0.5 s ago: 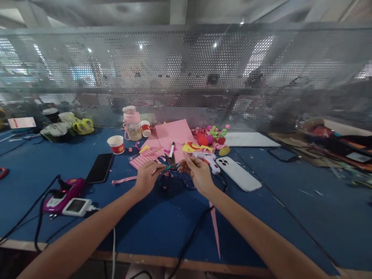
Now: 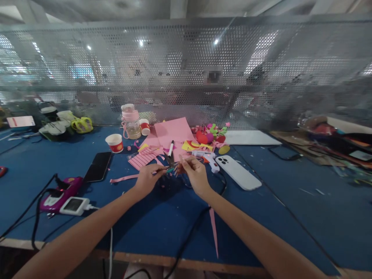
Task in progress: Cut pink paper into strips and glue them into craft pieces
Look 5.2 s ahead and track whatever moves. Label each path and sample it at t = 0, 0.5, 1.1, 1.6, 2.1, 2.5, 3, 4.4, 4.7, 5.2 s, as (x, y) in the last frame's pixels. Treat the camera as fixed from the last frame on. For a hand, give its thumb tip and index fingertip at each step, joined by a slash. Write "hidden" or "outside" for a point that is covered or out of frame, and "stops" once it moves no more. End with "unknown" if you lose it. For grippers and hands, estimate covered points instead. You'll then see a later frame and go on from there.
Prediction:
small thin pink paper strip: (177, 163) (175, 166) (175, 169) (176, 170) (177, 169) (179, 168) (183, 160) (187, 158) (180, 161) (173, 161)
left hand: (165, 169)/(167, 169) (168, 173)/(170, 173) (169, 174)/(171, 173) (170, 177)/(174, 176) (171, 177)/(173, 176) (166, 171)/(169, 172) (161, 168)/(163, 172) (163, 161)/(159, 168) (168, 166)/(165, 171) (166, 165)/(164, 171)
right hand: (181, 160)/(181, 164) (177, 163)/(180, 172) (179, 162)/(179, 172) (179, 162)/(181, 171) (181, 160)/(183, 170) (184, 160)/(183, 168) (183, 159)/(182, 168) (191, 154)/(186, 164) (180, 160)/(182, 168) (176, 164)/(177, 169)

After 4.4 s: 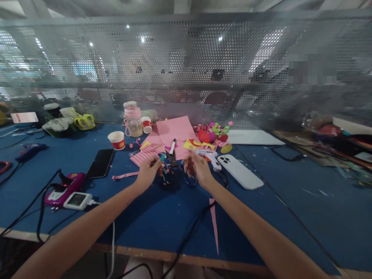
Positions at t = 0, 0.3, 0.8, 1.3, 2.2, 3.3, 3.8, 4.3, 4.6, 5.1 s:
small thin pink paper strip: (188, 156) (182, 159) (175, 158) (174, 160) (171, 162) (176, 162) (174, 161) (182, 161) (185, 159) (188, 157)
left hand: (165, 159)/(160, 165) (170, 163)/(166, 169) (168, 163)/(166, 169) (167, 165)/(168, 170) (168, 165)/(167, 171) (158, 157)/(160, 162) (163, 163)/(162, 169) (160, 158)/(159, 163) (160, 157)/(158, 163) (158, 155)/(155, 161)
right hand: (193, 152)/(188, 162) (182, 157)/(183, 166) (177, 162)/(179, 167) (176, 161)/(176, 170) (172, 163)/(175, 172) (178, 160)/(178, 169) (176, 160)/(178, 170) (182, 158)/(183, 166) (186, 156)/(186, 163) (189, 154)/(190, 161)

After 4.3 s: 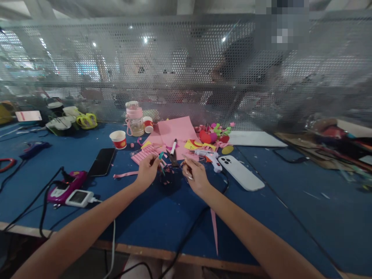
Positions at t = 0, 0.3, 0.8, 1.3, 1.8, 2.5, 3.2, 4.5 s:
small thin pink paper strip: (183, 160) (186, 159) (189, 157) (189, 153) (200, 154) (179, 167) hidden hidden
left hand: (161, 157)/(160, 163) (161, 156)/(158, 162) (159, 155)/(156, 161) (156, 151)/(153, 157) (165, 164)/(164, 171) (157, 160)/(157, 146) (141, 154)/(140, 147) (159, 166)/(158, 156)
right hand: (183, 158)/(184, 165) (187, 156)/(187, 163) (190, 154)/(191, 161) (191, 152)/(187, 155) (198, 148)/(198, 155) (180, 166)/(179, 173) (183, 173)/(186, 168) (209, 203)/(215, 212)

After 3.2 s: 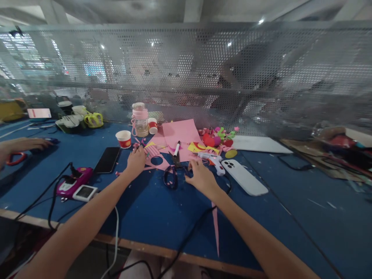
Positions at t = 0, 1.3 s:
left hand: (145, 154)/(144, 146) (163, 166)/(162, 157)
right hand: (186, 174)/(189, 169) (212, 205)/(217, 215)

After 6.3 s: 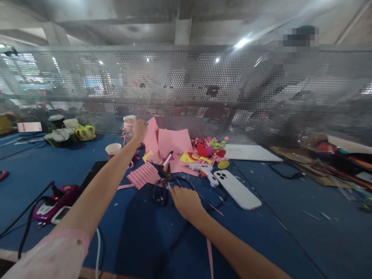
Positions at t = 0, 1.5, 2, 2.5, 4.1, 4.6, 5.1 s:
large pink paper sheet: (152, 141) (159, 153) (152, 139) (143, 128) (156, 135) stops
left hand: (147, 124)/(147, 125) (145, 161)/(139, 146) (136, 154)/(130, 140) (135, 152)/(121, 136) (142, 160)/(131, 137) stops
right hand: (172, 188)/(176, 193) (161, 194)/(178, 178) (175, 185)/(176, 189) (171, 181)/(175, 190) (173, 181)/(174, 188) (170, 182)/(175, 189) (168, 184)/(175, 187)

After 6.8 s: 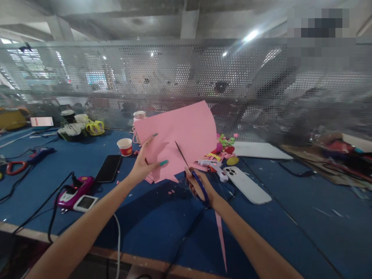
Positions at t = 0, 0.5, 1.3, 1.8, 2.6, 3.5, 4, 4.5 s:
large pink paper sheet: (176, 138) (173, 142) (173, 147) (175, 145) (177, 149) (169, 151) (170, 147) (172, 146)
blue-handled scissors: (191, 172) (191, 172) (192, 172) (192, 171) (194, 169) (197, 165) (187, 161) (189, 161)
left hand: (165, 163)/(156, 136) (167, 163)/(156, 135) (171, 167)/(161, 137) (167, 164)/(160, 137) (171, 169)/(164, 137) (166, 165)/(161, 136) (166, 164)/(157, 134) (170, 167)/(159, 135)
right hand: (184, 169)/(185, 178) (184, 169)/(187, 180) (185, 169)/(187, 177) (189, 165)/(186, 182) (189, 169)/(192, 179) (193, 164)/(192, 176) (181, 160)/(181, 171) (179, 162)/(180, 164)

